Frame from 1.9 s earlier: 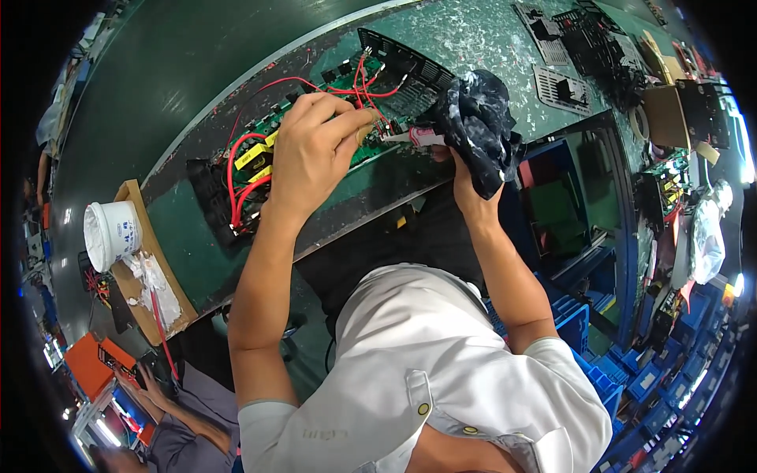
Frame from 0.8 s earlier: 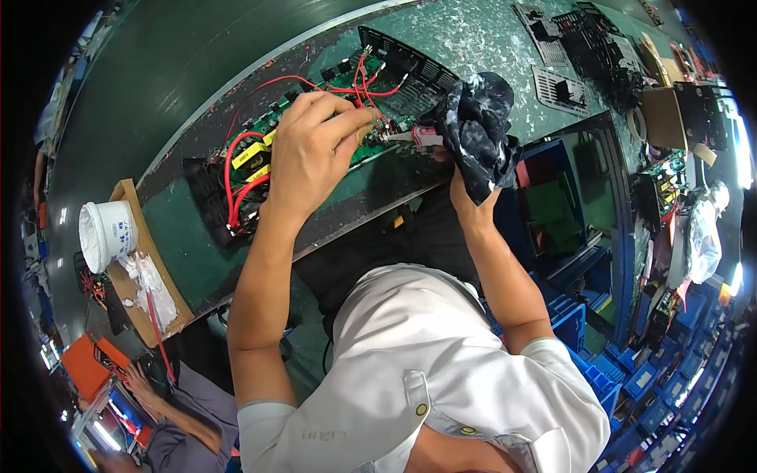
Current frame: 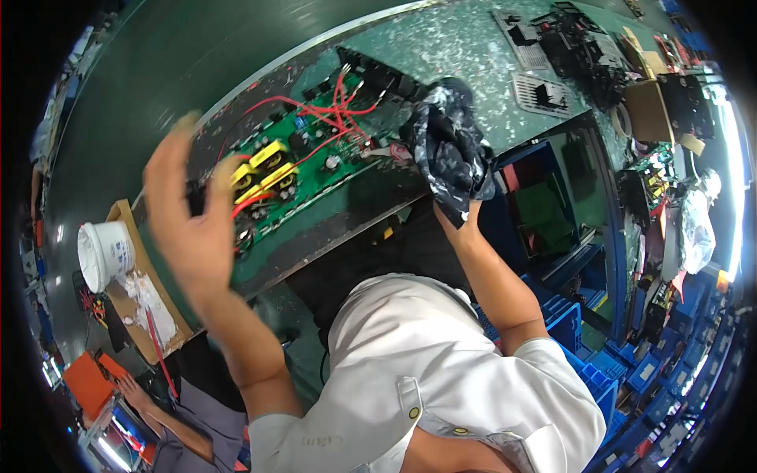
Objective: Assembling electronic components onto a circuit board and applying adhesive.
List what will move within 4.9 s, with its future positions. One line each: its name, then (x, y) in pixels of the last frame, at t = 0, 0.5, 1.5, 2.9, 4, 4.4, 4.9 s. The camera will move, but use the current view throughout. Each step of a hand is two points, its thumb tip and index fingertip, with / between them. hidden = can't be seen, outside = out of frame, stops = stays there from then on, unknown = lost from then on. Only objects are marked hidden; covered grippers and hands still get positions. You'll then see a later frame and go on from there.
green circuit board with red wires and black end panels: (302, 160) (279, 167) (285, 156) (63, 333) hidden hidden hidden
glue tube wrapped in dark cloth: (444, 144) (490, 17) (468, 28) stops
left hand: (226, 160)/(195, 124) (207, 207)/(187, 195) (228, 195)/(191, 173) (82, 365)/(86, 363) (91, 297)/(96, 265) (118, 157)/(110, 135) (270, 116)/(265, 99)
right hand: (433, 151)/(441, 126) (502, 17)/(505, 19) (471, 97)/(459, 83) (464, 87)/(459, 76) (461, 113)/(462, 104) (425, 120)/(427, 104) (692, 162)/(687, 154)

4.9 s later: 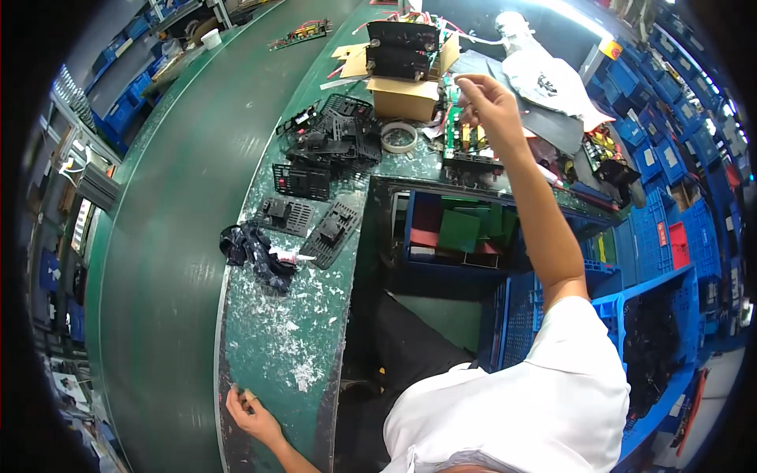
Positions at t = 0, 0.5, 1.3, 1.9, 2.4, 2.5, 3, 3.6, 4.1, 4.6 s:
green circuit board with yellow transformers and red wires: (402, 30) (402, 30) (399, 39) hidden hidden hidden (145, 278) (211, 441) (279, 429) (278, 429)
left hand: (246, 392)/(235, 386) (224, 370)/(215, 368) (236, 369)/(236, 364) (236, 366)/(239, 361) (241, 365)/(242, 360) (238, 374)/(240, 366) (234, 363)/(201, 344) outside/(234, 472) outside outside/(233, 472)
right hand: (456, 88)/(451, 85) (574, 91)/(559, 67) (398, 34)/(386, 24) (229, 133)/(216, 129) (289, 105)/(276, 95) (325, 80)/(312, 68) (226, 260)/(205, 243) (287, 459)/(240, 451) (277, 366)/(268, 354) (339, 239)/(334, 234)

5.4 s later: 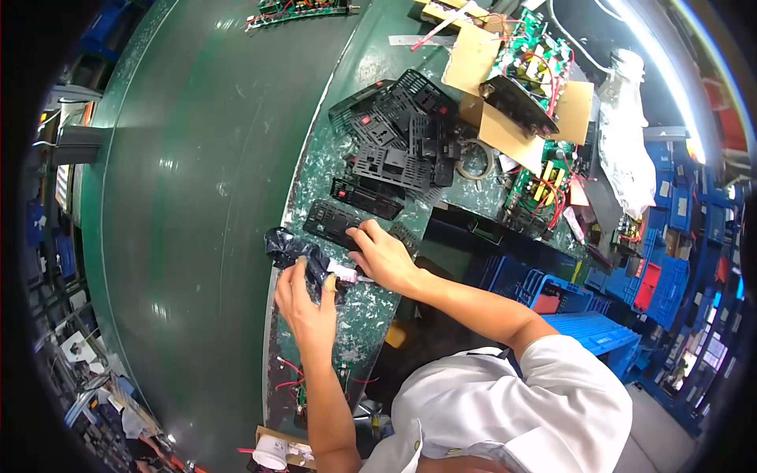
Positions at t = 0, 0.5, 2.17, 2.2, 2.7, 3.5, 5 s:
left hand: (330, 281)/(300, 261) (326, 146)/(309, 114) (320, 305)/(318, 285) (326, 305)/(323, 285) (513, 229)/(522, 211) (500, 210)/(500, 201) (360, 320)/(355, 310)
right hand: (355, 257)/(351, 235) (339, 242)/(334, 220) (548, 233)/(546, 230) (563, 229)/(561, 226) (533, 204)/(545, 195) (543, 195)/(553, 190) (454, 260)/(452, 251)

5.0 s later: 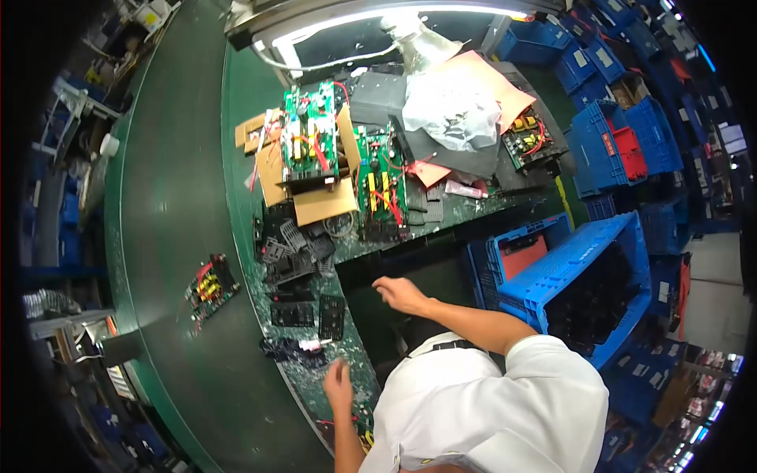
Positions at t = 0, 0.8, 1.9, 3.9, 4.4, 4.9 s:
left hand: (345, 368)/(341, 362) (341, 414)/(338, 413) (364, 411)/(357, 408) outside (461, 428)/(460, 426) (345, 466)/(338, 467)
right hand: (379, 292)/(375, 286) (340, 89)/(338, 89) (306, 326)/(279, 314) (369, 418)/(365, 418) (371, 444)/(362, 450) (295, 400)/(275, 396)

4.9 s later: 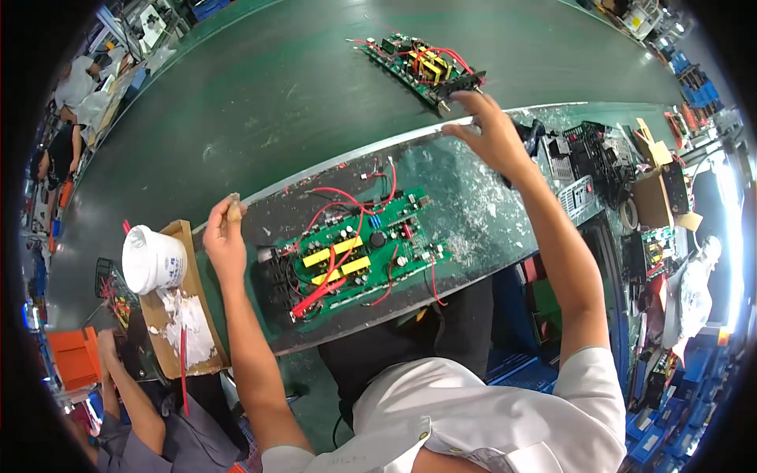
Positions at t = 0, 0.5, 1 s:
green circuit board with yellow transformers and red wires: (422, 67) (422, 70) (369, 58)
left hand: (238, 212)/(235, 198) (267, 216)/(263, 206) (307, 265)/(286, 243)
right hand: (447, 127)/(457, 95) (449, 66)/(459, 72) (392, 44)/(400, 55)

